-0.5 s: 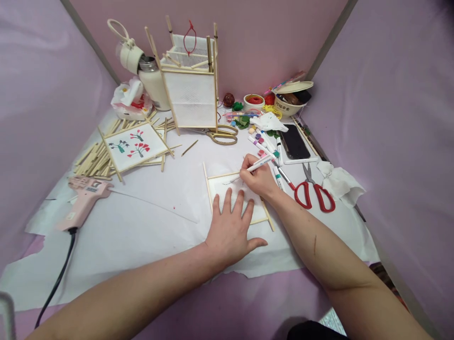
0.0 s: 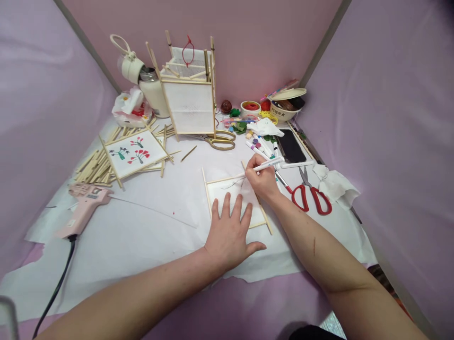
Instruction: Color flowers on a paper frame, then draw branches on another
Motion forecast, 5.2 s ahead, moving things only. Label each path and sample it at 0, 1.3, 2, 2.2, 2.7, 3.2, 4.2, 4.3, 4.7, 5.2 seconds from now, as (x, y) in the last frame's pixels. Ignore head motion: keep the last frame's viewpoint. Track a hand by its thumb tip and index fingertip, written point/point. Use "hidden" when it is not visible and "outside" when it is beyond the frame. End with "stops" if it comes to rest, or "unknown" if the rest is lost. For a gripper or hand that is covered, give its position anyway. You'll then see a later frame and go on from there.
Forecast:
white marker pen: (262, 166) (270, 183) (267, 187) (267, 187) (268, 187) (268, 186) (269, 185) (269, 186) (272, 185) (276, 183)
right hand: (248, 170)/(252, 174) (259, 179)/(256, 184) (256, 184)/(255, 190) (257, 185)/(256, 191) (258, 184)/(257, 191) (258, 184)/(257, 192) (259, 184)/(257, 191) (259, 186)/(258, 192) (263, 185)/(260, 191) (261, 181)/(259, 182)

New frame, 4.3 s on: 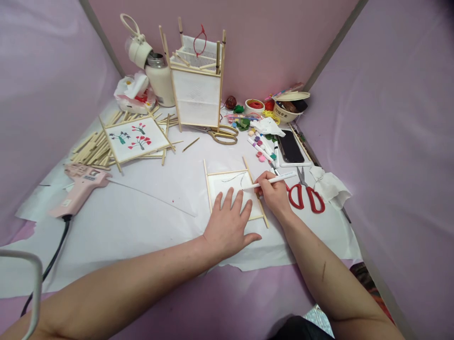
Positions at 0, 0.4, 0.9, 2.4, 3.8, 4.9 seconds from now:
right hand: (259, 180)/(258, 186) (263, 180)/(260, 185) (261, 176)/(259, 176) (256, 177)/(254, 182) stops

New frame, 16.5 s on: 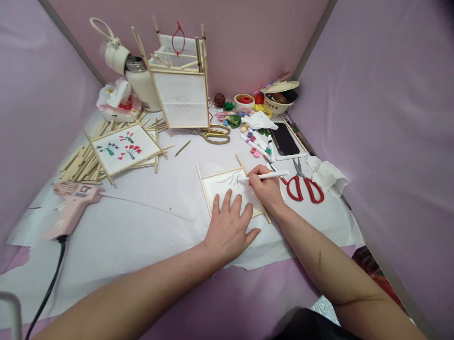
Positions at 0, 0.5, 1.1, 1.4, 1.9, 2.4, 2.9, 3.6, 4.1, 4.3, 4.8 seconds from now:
white marker pen: (262, 177) (263, 174) (263, 173) (263, 173) (264, 175) (263, 177) (261, 179) (262, 178) (270, 170) (267, 170) (264, 171)

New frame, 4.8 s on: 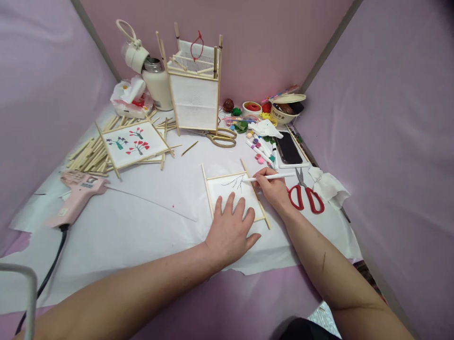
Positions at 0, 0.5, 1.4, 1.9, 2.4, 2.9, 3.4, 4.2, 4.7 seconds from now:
white marker pen: (268, 178) (269, 177) (269, 177) (267, 174) (268, 171) (269, 170) (269, 171) (271, 170) (281, 182)
right hand: (258, 177)/(256, 181) (260, 176)/(258, 180) (259, 177)/(258, 182) (257, 173)/(254, 171) (256, 174)/(256, 177) (257, 175)/(258, 179) (257, 176)/(259, 179) (257, 170)/(258, 171) (265, 180)/(264, 179)

